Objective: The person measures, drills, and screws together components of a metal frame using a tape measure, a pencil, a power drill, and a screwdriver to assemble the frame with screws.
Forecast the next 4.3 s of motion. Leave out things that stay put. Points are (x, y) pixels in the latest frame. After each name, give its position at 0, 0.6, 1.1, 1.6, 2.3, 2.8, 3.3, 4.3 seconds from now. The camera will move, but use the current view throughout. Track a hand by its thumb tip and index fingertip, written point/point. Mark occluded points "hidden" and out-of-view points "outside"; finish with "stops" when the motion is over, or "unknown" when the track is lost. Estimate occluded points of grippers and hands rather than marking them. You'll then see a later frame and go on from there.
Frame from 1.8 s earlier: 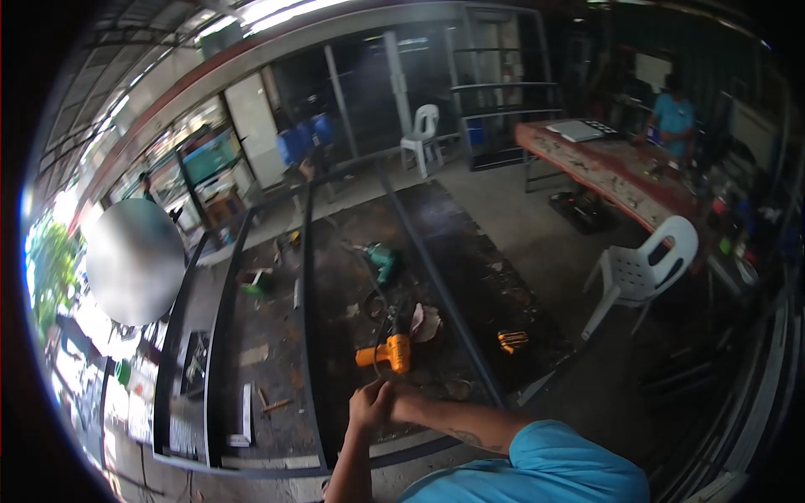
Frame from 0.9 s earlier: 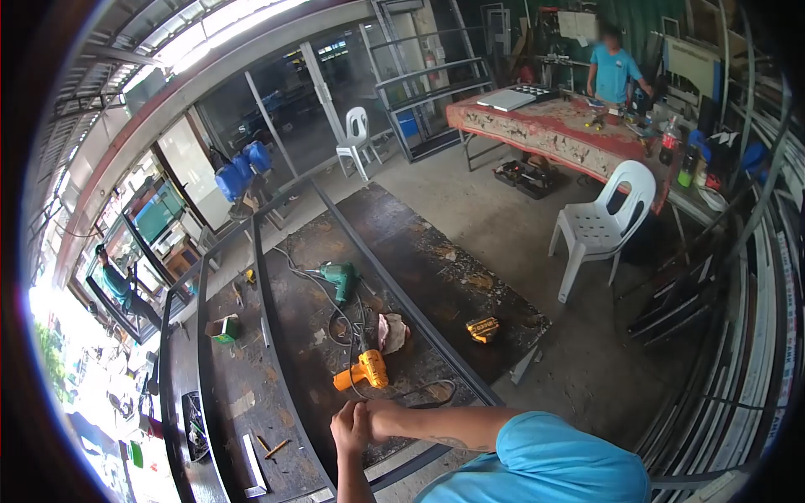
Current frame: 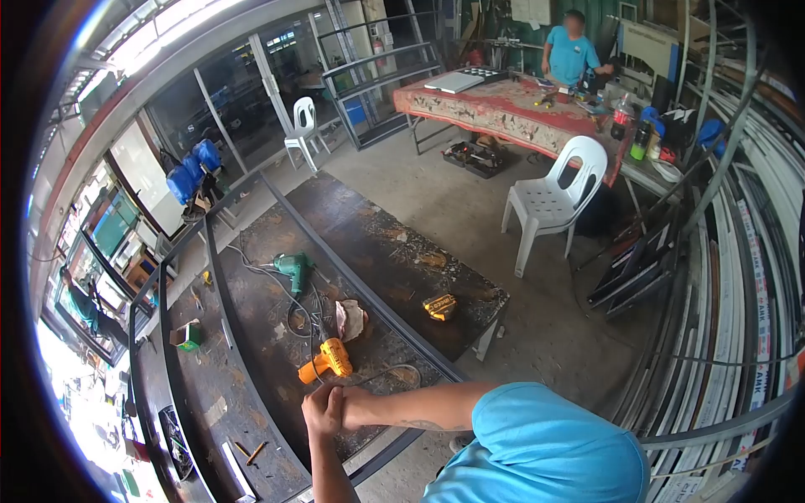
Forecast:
green corded power drill with twist bit: hidden hidden hidden (319, 428) (309, 424) (306, 434) (306, 443) (299, 431)
left hand: (338, 389)/(340, 389) (327, 379)/(330, 389) (324, 389)/(326, 392) (315, 450)/(310, 448) (326, 493)/(331, 490) (327, 496)/(330, 491) (323, 495)/(327, 491) (331, 489)/(327, 485)
right hand: (342, 425)/(338, 417) (350, 418)/(341, 414) (338, 416)/(333, 411) (332, 423)/(322, 409) (324, 428)/(305, 409) (325, 439)/(318, 425) (326, 453)/(320, 436) (321, 445)/(318, 429)

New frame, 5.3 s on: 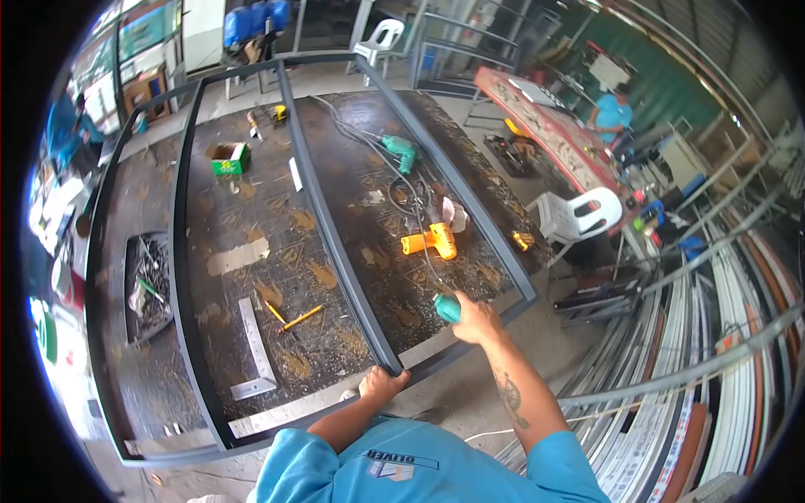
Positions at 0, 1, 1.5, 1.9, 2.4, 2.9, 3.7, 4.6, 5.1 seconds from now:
green corded power drill with twist bit: (448, 308) (517, 435) (442, 444) (404, 441) (410, 440) (412, 437) (419, 435) stops
left hand: (408, 373)/(378, 373) (406, 373)/(383, 375) (388, 367)/(375, 372) (391, 369)/(384, 372) (402, 375)/(402, 361) (401, 379)/(401, 365) (314, 322)/(313, 313) (392, 370)/(392, 360) (391, 371)/(391, 360)
right hand: (461, 324)/(458, 293) (516, 450)/(509, 444) (439, 460)/(440, 448) (405, 462)/(409, 445) (411, 459)/(417, 443) (411, 455)/(421, 440) (421, 454)/(427, 439) (416, 451)/(428, 434) (413, 450)/(429, 432)

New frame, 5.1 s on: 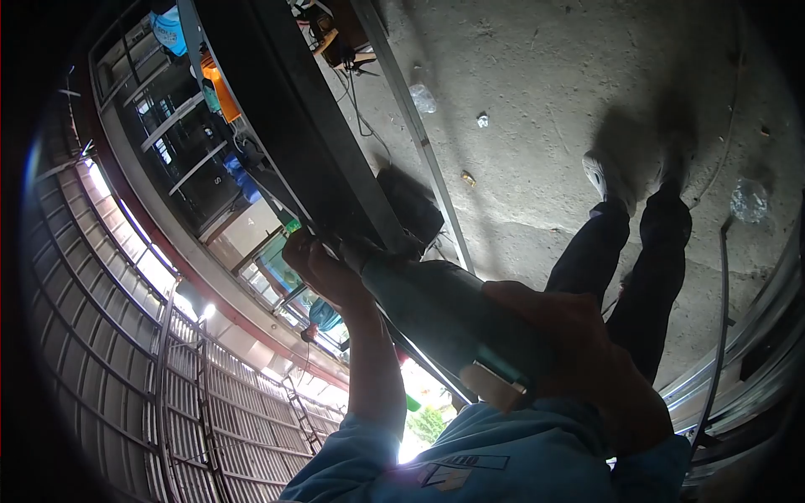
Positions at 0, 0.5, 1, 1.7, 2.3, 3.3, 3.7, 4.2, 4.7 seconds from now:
green corded power drill with twist bit: (450, 322) (483, 341) (485, 319) (453, 304) (460, 304) (464, 307) (456, 300) (485, 340) (477, 338)
right hand: (492, 357)/(479, 283) (523, 391)/(525, 330) (511, 363)/(536, 296) (482, 363)/(497, 283) (485, 352)/(500, 282) (477, 348)/(493, 282) (480, 347)/(497, 281) (500, 371)/(519, 316) (498, 356)/(509, 314)

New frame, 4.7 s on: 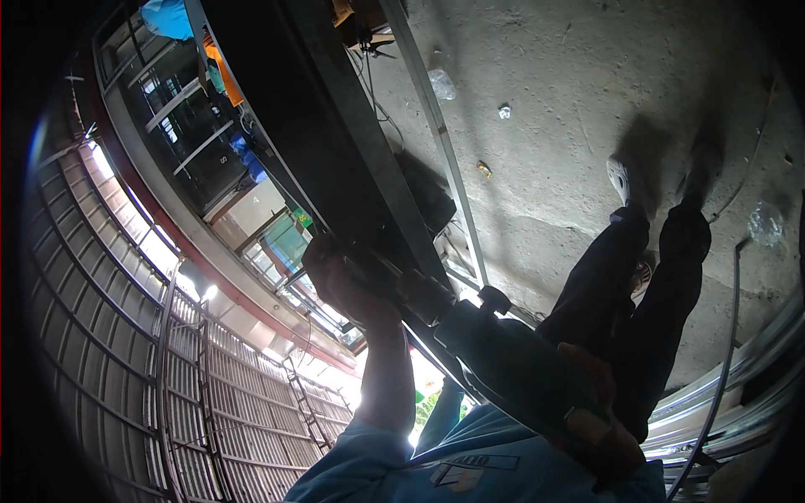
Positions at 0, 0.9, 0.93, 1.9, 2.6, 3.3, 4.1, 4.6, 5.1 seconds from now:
green corded power drill with twist bit: (518, 371) (519, 379) (519, 379) (467, 354) (470, 360) (554, 371) (530, 347) (554, 299) hidden
left hand: (347, 259)/(336, 235) (355, 247)/(335, 245) (353, 247)/(334, 245) (347, 255)/(342, 239) (343, 254)/(340, 237) (346, 256)/(337, 234) (344, 251)/(338, 234) (339, 255)/(336, 233) (324, 270)/(310, 259)
right hand: (537, 388)/(554, 349) (540, 391)/(547, 360) (540, 392)/(547, 361) (494, 408)/(511, 342) (489, 416)/(506, 343) (534, 434)/(549, 370) (543, 394)/(568, 319) (549, 365)/(553, 312) unknown

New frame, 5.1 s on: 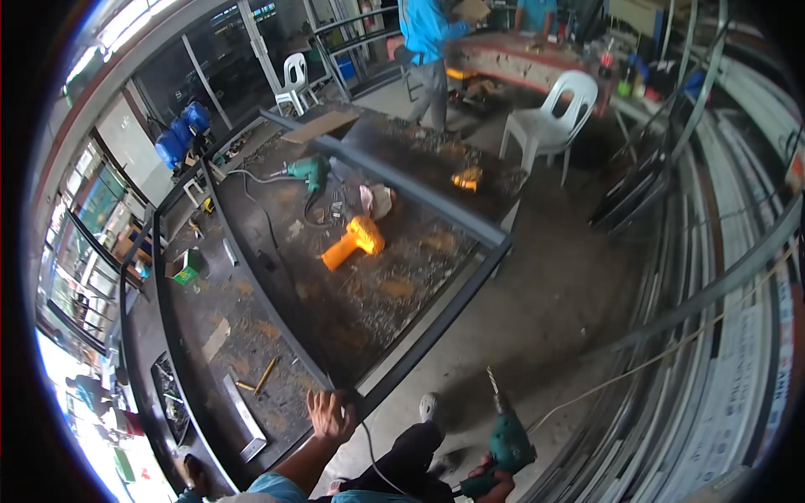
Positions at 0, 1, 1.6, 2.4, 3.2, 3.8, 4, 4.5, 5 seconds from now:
green corded power drill with twist bit: (508, 443) (516, 167) (451, 146) (445, 155) stops
left hand: (350, 407)/(345, 398) (405, 247)/(398, 253) (450, 311)/(445, 322) (347, 402)/(332, 411) (353, 400)/(349, 403) (341, 404)/(320, 433) (339, 397)/(350, 397) (347, 396)/(349, 395) (343, 398)/(349, 390)
right hand: (499, 456)/(487, 437) (534, 174)/(514, 173) (458, 143)/(449, 151) (441, 193)/(442, 179) (386, 233)/(377, 223) (388, 292)/(374, 285) (385, 306)/(371, 301) (385, 312)/(370, 308) (406, 293)/(393, 289)

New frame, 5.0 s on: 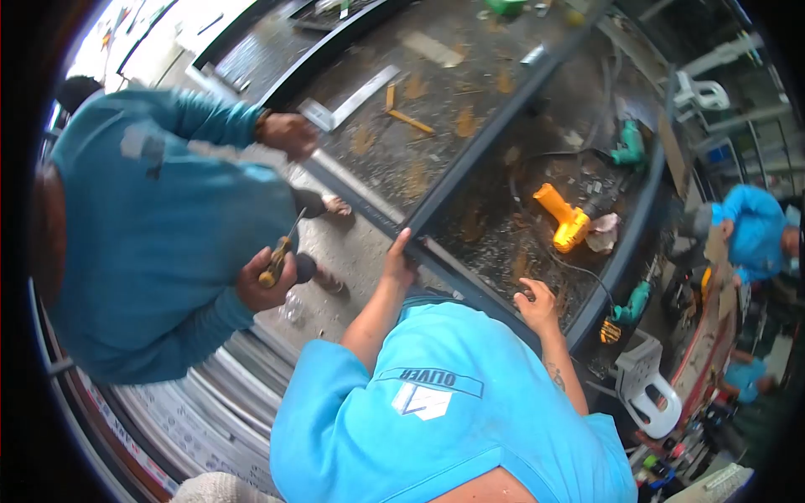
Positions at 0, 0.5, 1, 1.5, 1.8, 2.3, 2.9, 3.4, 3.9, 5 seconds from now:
left hand: (407, 231)/(414, 228) (404, 230)/(414, 227) (400, 233)/(421, 226) (397, 229)/(396, 252) (384, 222)/(383, 249) (416, 236)/(425, 250) (423, 213)/(424, 232) (445, 203)/(439, 224) (444, 194)/(437, 216) (423, 246)/(420, 243)
right hand: (518, 296)/(522, 281) (584, 328)/(590, 317) (591, 320)/(593, 313) (597, 319)/(596, 314) (596, 318)/(596, 314) (594, 319)/(596, 315) (597, 320)/(596, 316) (597, 320)/(596, 315) (596, 319)/(595, 315) (590, 315)/(589, 309)

